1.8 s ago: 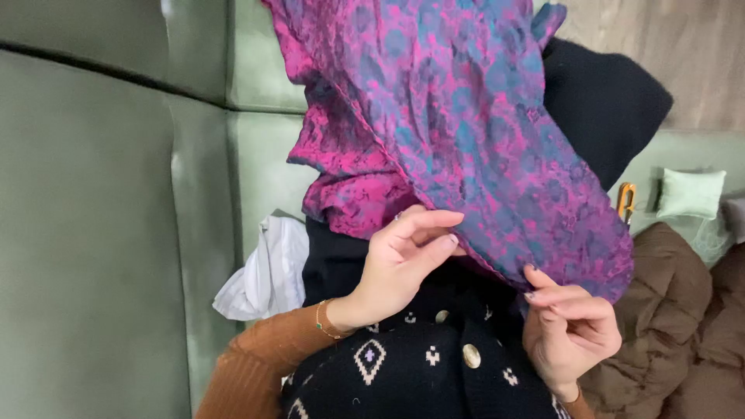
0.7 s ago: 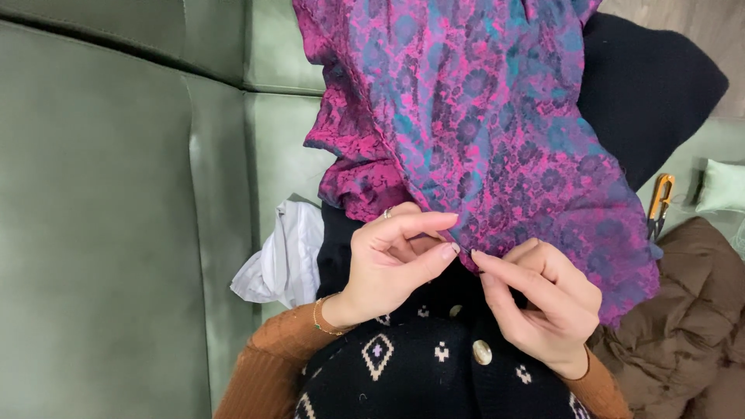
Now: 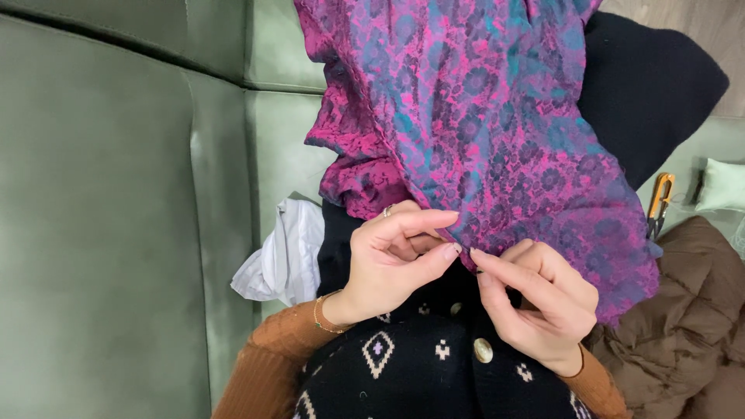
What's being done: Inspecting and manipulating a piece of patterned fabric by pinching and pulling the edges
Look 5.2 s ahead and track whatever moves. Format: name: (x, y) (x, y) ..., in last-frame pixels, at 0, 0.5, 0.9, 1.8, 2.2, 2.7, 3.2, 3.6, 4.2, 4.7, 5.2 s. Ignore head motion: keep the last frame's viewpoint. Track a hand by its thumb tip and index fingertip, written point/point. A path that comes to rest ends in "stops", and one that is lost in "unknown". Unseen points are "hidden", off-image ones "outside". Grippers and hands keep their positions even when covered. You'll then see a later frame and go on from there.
left hand: (454, 253)/(451, 215) (454, 258)/(453, 217) (449, 261)/(446, 219) (443, 254)/(439, 217) (442, 254)/(437, 216) (443, 264)/(440, 216) (441, 259)/(435, 220) (444, 267)/(438, 218) (448, 271)/(444, 216) (438, 256)/(434, 227) (438, 261)/(434, 221)
right hand: (482, 261)/(479, 253) (482, 262)/(480, 257) (466, 268)/(475, 261) (468, 264)/(472, 262) (466, 266)/(466, 260) (461, 267)/(464, 268) (461, 268)/(465, 265) (459, 269)/(465, 270) (468, 265)/(468, 273) (468, 258)/(470, 264) (465, 260)/(466, 266)

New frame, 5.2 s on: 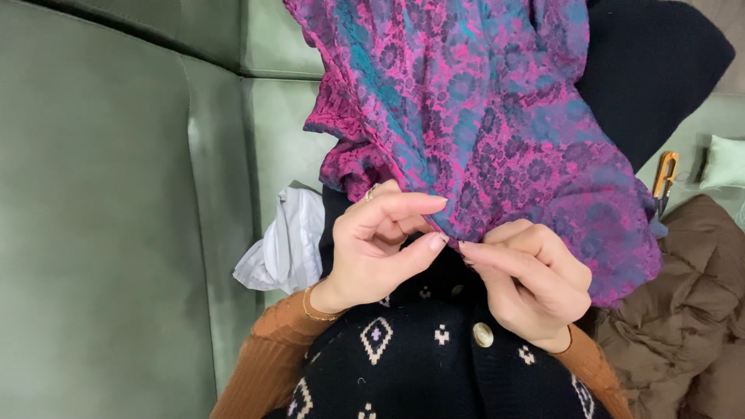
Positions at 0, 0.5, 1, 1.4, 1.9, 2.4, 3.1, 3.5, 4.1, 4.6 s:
left hand: (440, 242)/(436, 202) (444, 248)/(442, 203) (445, 247)/(436, 213) (451, 251)/(442, 200) (442, 235)/(431, 216) (442, 246)/(435, 204) (448, 251)/(441, 206) (450, 244)/(436, 215) (444, 245)/(432, 208) (448, 245)/(439, 216)

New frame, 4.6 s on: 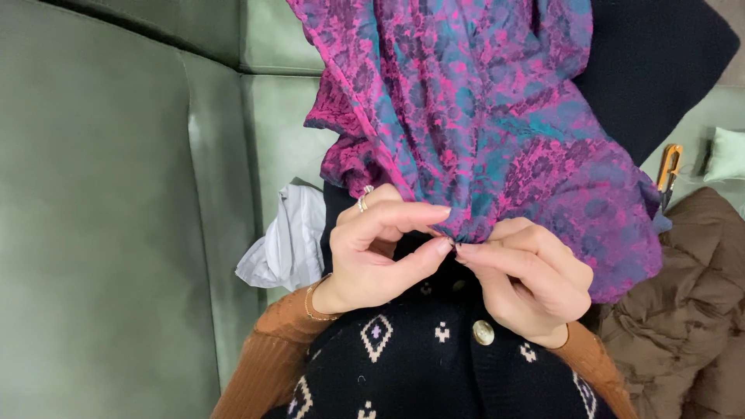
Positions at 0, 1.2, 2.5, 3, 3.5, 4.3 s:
purple and teal floral garment: (471, 130) (469, 65) outside outside outside (488, 3)
left hand: (449, 241)/(440, 211) (483, 180)/(506, 152) (506, 62)/(520, 91) outside/(512, 81) (513, 91)/(504, 84) outside
right hand: (464, 243)/(468, 248) (500, 166)/(511, 155) outside unknown

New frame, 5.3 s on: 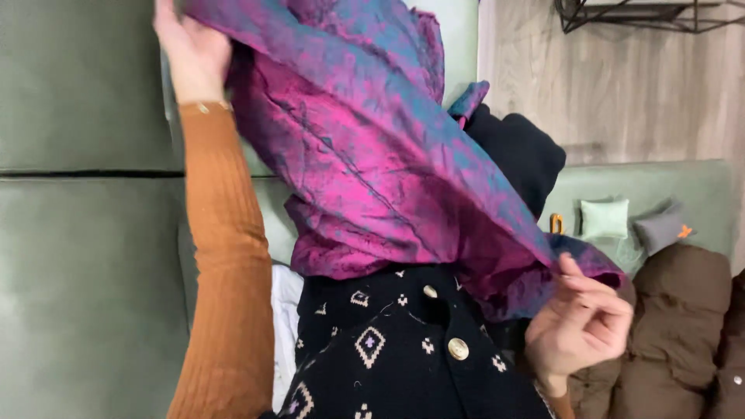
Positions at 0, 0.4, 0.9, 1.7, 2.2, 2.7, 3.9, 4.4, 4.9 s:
purple and teal floral garment: (390, 140) (385, 138) (382, 146) (377, 147) stops
left hand: outside (437, 219)/(449, 192) (432, 228)/(419, 185) (424, 237)/(414, 202) (426, 238)/(418, 203) (428, 240)/(420, 203) (427, 245)/(419, 210) (427, 247)/(419, 211) (425, 252)/(418, 212)
right hand: (590, 299)/(584, 302) (554, 314)/(556, 311) (507, 269)/(503, 278) (456, 245)/(450, 232) (458, 247)/(450, 235) (458, 248)/(451, 237) (450, 249)/(445, 239) stops

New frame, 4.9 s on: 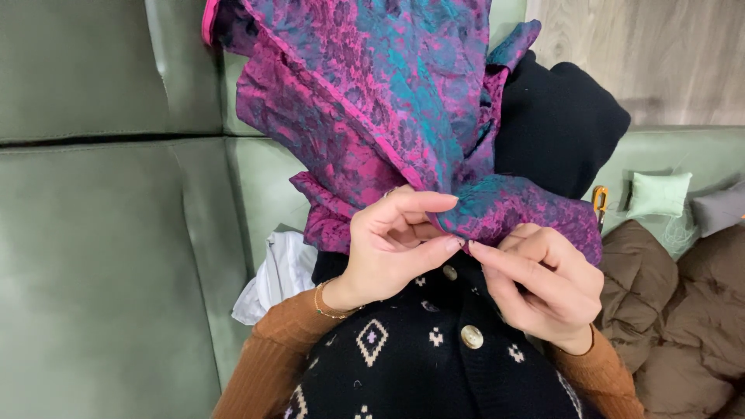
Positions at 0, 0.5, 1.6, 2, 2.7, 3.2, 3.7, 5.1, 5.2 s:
purple and teal floral garment: (402, 122) (402, 120) (399, 120) (399, 120) (396, 123) (395, 123) (396, 122) (349, 133) (346, 134)
left hand: (454, 248)/(448, 201) (456, 252)/(453, 196) (449, 241)/(444, 204) (440, 235)/(437, 205) (443, 247)/(441, 201) (446, 248)/(434, 207) (430, 237)/(423, 203) (401, 277)/(423, 182) (397, 279)/(423, 184)
right hand: (484, 248)/(477, 244) (483, 251)/(479, 249) (476, 243)/(476, 246) (473, 246)/(468, 250) (469, 245)/(467, 253) (466, 243)/(466, 249) (462, 246)/(460, 247) (392, 208)/(397, 219) (391, 216)/(395, 222)

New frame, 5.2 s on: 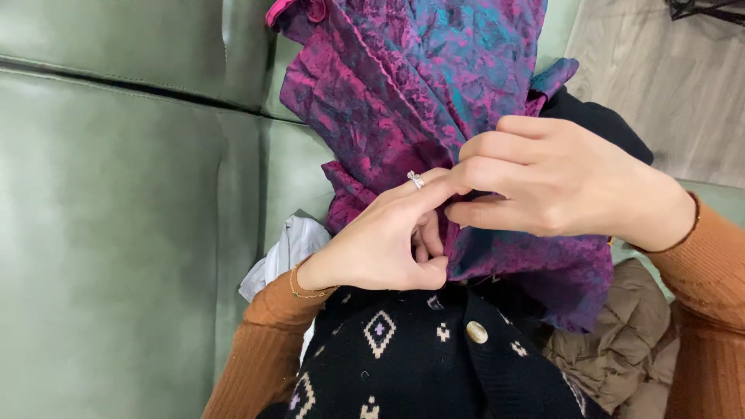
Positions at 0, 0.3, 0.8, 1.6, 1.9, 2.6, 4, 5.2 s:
purple and teal floral garment: (425, 116) (426, 119) (429, 120) (444, 115) (448, 114) (503, 139) (459, 160) (461, 151)
orange thread snips: (616, 235) (616, 235) (616, 235) (616, 235) (616, 235) (616, 235) (616, 252) (625, 268)
left hand: (440, 263)/(484, 175) (440, 267)/(472, 177) (449, 259)/(452, 230) (463, 236)/(479, 210) (475, 231)/(481, 179) (492, 221)/(481, 144) (473, 253)/(492, 174) (488, 260)/(458, 162)
right hand: (460, 196)/(458, 204) (465, 216)/(450, 207) (494, 223)/(467, 202) (516, 229)/(535, 223) (556, 252)/(558, 255) (610, 248)/(623, 243) (621, 254)/(630, 261) (496, 269)/(504, 258)

